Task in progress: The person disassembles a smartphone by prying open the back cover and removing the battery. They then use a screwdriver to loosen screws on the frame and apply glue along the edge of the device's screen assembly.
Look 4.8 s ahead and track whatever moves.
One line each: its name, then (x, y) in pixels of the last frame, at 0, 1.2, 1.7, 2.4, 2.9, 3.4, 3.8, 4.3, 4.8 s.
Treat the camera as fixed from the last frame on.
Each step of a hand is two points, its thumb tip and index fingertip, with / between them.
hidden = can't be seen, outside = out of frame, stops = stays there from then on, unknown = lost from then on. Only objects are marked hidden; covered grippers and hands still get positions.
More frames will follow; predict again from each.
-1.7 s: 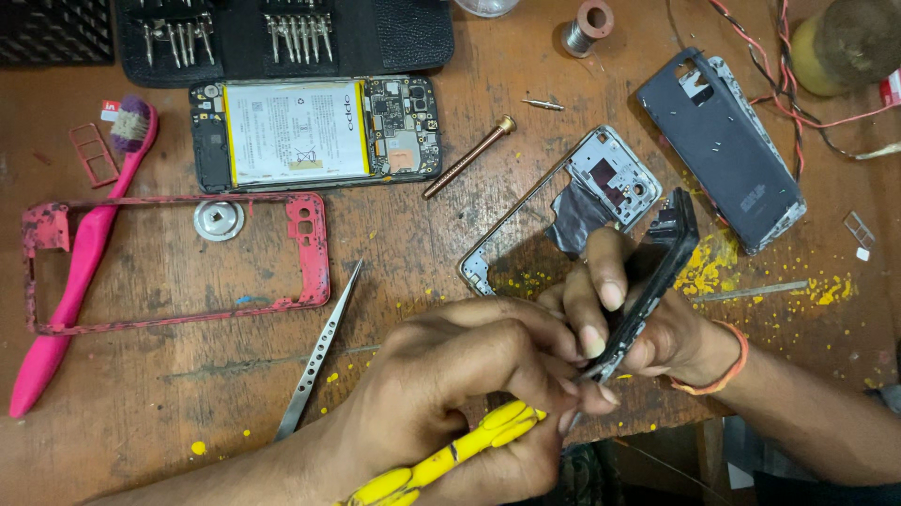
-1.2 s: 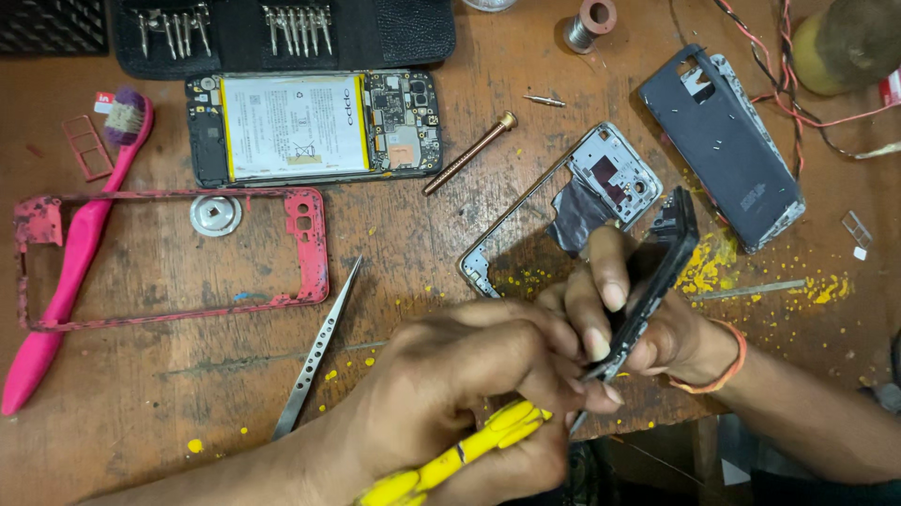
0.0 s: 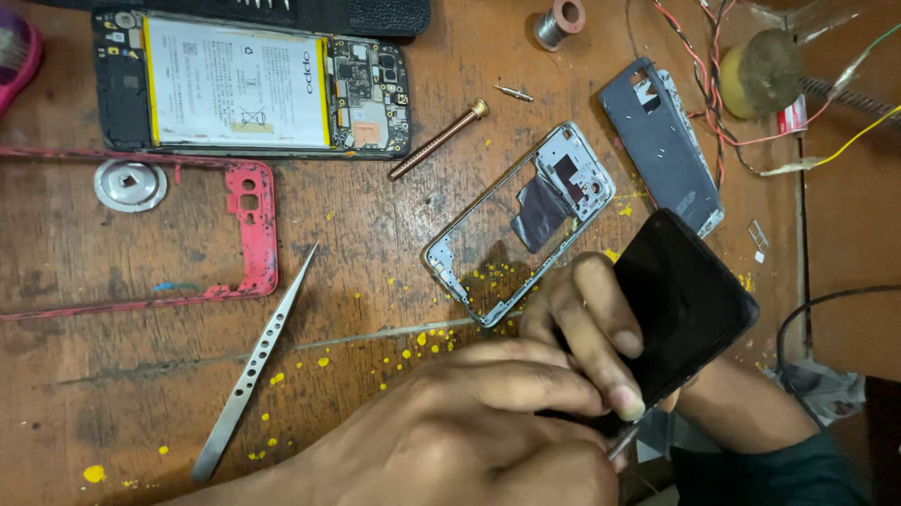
black smartphone: (659, 323) (653, 313) (656, 310) (645, 299) (671, 298) (684, 341) (654, 367) (613, 364) (619, 344)
yellow-handled screwdriver: hidden hidden (558, 501) (569, 491) hidden hidden hidden (413, 253) (413, 253)
blue T-7000 glue tube: hidden hidden hidden (60, 304) (60, 304) (60, 304) (60, 304) (69, 278) (48, 270)
left hand: (489, 419)/(549, 429) (565, 471)/(558, 463) (582, 498)/(561, 479) (598, 479)/(572, 448) (590, 469)/(638, 405) (417, 331)/(400, 273) (409, 356)/(399, 293) outside outside
right hand: (656, 339)/(643, 350) (678, 389)/(629, 333) (678, 393)/(633, 334) (678, 367)/(623, 319) (715, 382)/(655, 327) (735, 405)/(675, 351) (687, 320)/(677, 331) (676, 352)/(650, 329) (674, 339)/(645, 326)

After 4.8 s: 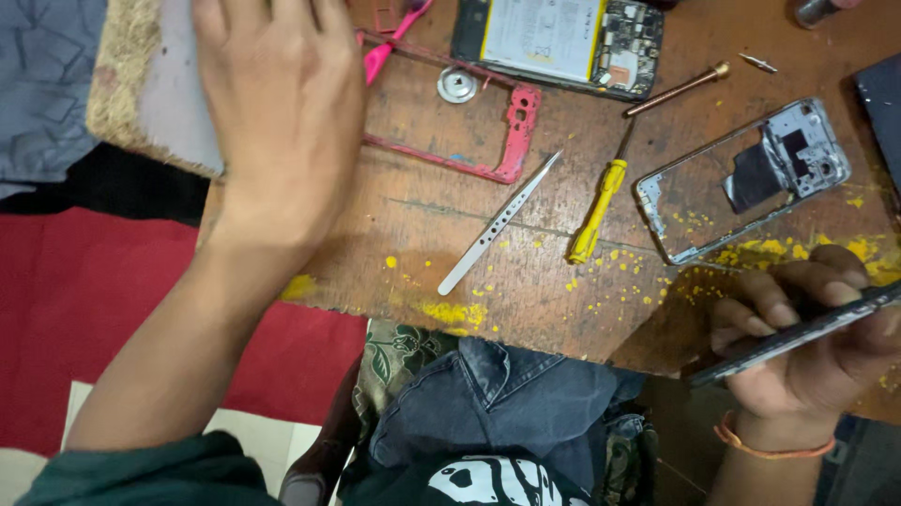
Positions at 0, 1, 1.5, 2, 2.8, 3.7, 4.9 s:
black smartphone: (805, 332) (802, 326) (856, 320) (851, 314) (843, 312) (826, 307) (816, 302)
perforated steel tweezers: (500, 224) (565, 265) (689, 313) (703, 332) (716, 341) (688, 338) (694, 348)
blue T-7000 glue tube: (416, 123) (484, 70) stops
left hand: (320, 53)/(315, 15) (658, 283)/(645, 265) (772, 360)/(756, 317) (765, 346)/(791, 318) (782, 359)/(794, 329) (767, 360)/(761, 337) (763, 353)/(767, 334)
right hand: (883, 336)/(845, 322) (865, 338)/(788, 281) (879, 379)/(827, 286) (872, 375)/(819, 277) (874, 373)/(804, 277) (865, 370)/(790, 281) (851, 356)/(779, 283)

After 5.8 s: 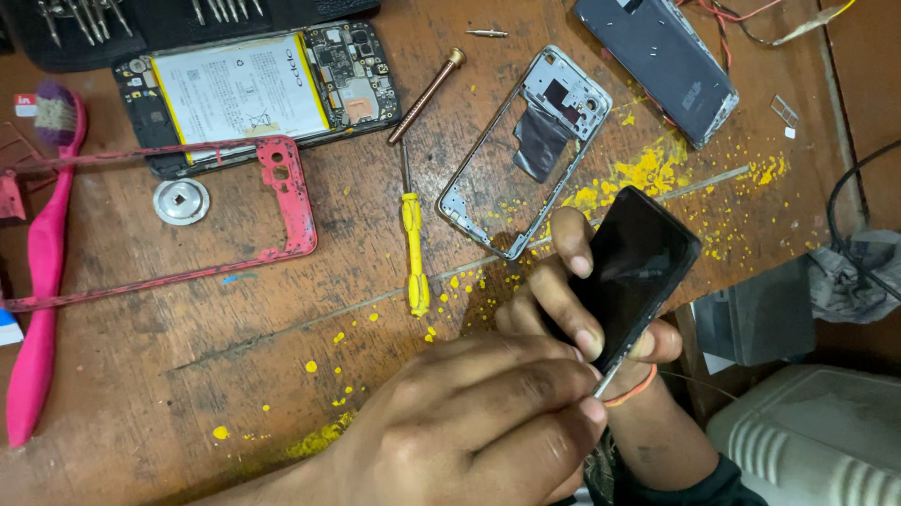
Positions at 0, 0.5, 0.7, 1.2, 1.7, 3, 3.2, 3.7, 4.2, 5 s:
left hand: (584, 439)/(587, 420) (586, 433)/(578, 422) (589, 434)/(569, 425) (582, 441)/(574, 430) (579, 438)/(568, 425) (574, 453)/(573, 413) (584, 437)/(577, 417) (576, 452)/(590, 409) (585, 425)/(593, 409) (596, 416)/(584, 412)
right hand: (663, 347)/(585, 272) (657, 353)/(585, 273) (651, 346)/(583, 271) (662, 355)/(586, 275) (654, 349)/(587, 274) (639, 347)/(585, 272) (649, 340)/(586, 272) (657, 335)/(586, 270) (651, 336)/(584, 272) (650, 338)/(585, 267)

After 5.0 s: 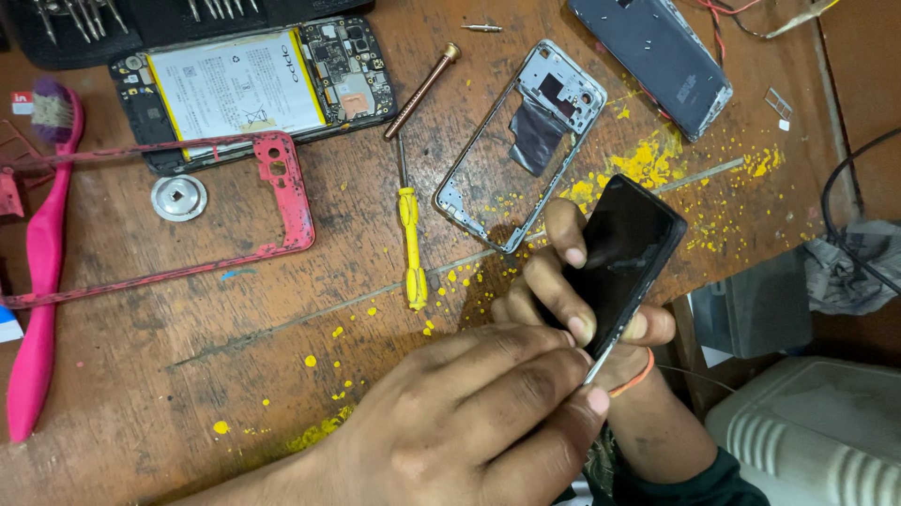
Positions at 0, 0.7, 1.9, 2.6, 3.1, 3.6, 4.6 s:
left hand: (595, 411)/(583, 408) (596, 424)/(588, 418) (591, 417)/(582, 420) (571, 429)/(580, 425) (566, 433)/(576, 427) (556, 453)/(568, 437) (555, 456)/(574, 441)

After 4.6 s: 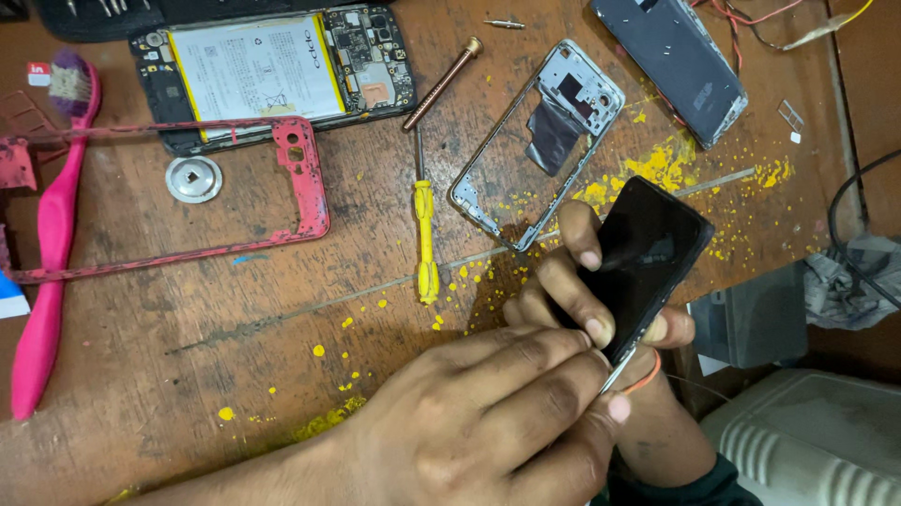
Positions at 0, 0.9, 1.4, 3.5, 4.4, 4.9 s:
black smartphone: (633, 282) (639, 313) (635, 310) (674, 276) (622, 248) (667, 274)
perforated steel tweezers: (607, 385) (476, 397) (442, 368) hidden (279, 254) (279, 254)
small metal screwdriver bit: (505, 24) (505, 24) (505, 24) hidden hidden (614, 318)
left hand: (572, 453)/(591, 439) (569, 354)/(607, 296) (568, 330)/(563, 280) unknown
right hand: (670, 333)/(596, 270) (694, 316)/(617, 268) (692, 320)/(613, 267) (734, 281)/(656, 203) (631, 299)/(584, 210) (669, 334)/(677, 244)

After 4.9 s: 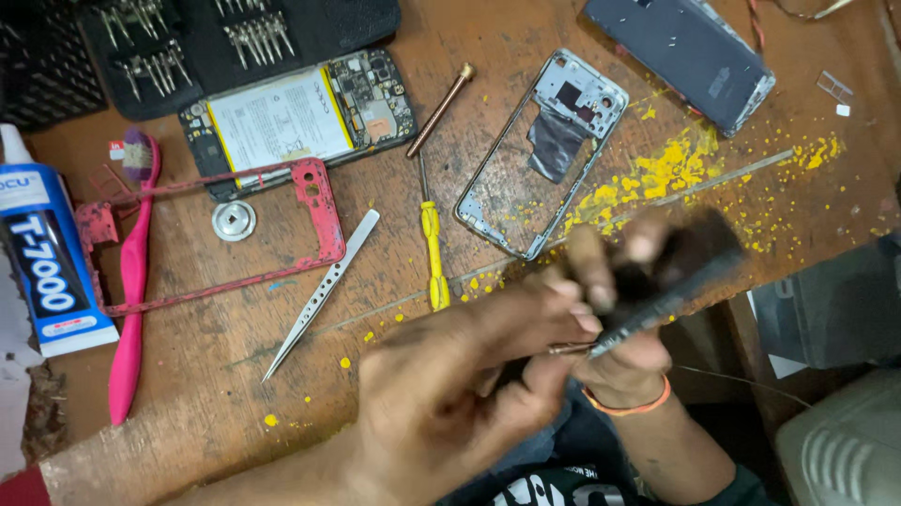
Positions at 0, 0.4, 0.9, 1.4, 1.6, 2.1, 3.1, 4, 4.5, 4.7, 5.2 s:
black smartphone: (650, 298) (669, 424) (557, 389) (510, 373) (504, 366) stops
small metal screwdriver bit: (570, 347) (534, 330) (475, 382) (430, 420) (418, 424) (397, 414) stops
left hand: (561, 354)/(549, 313) (534, 356)/(538, 294) (443, 401)/(446, 376) (448, 429)/(435, 409) (453, 428)/(433, 412) (435, 425)/(412, 417) (434, 416)/(414, 417) stops
right hand: (650, 360)/(664, 267) (637, 455)/(662, 397) (571, 437)/(549, 410) (502, 395)/(507, 395) (496, 388)/(508, 394) (490, 392)/(503, 391) stops

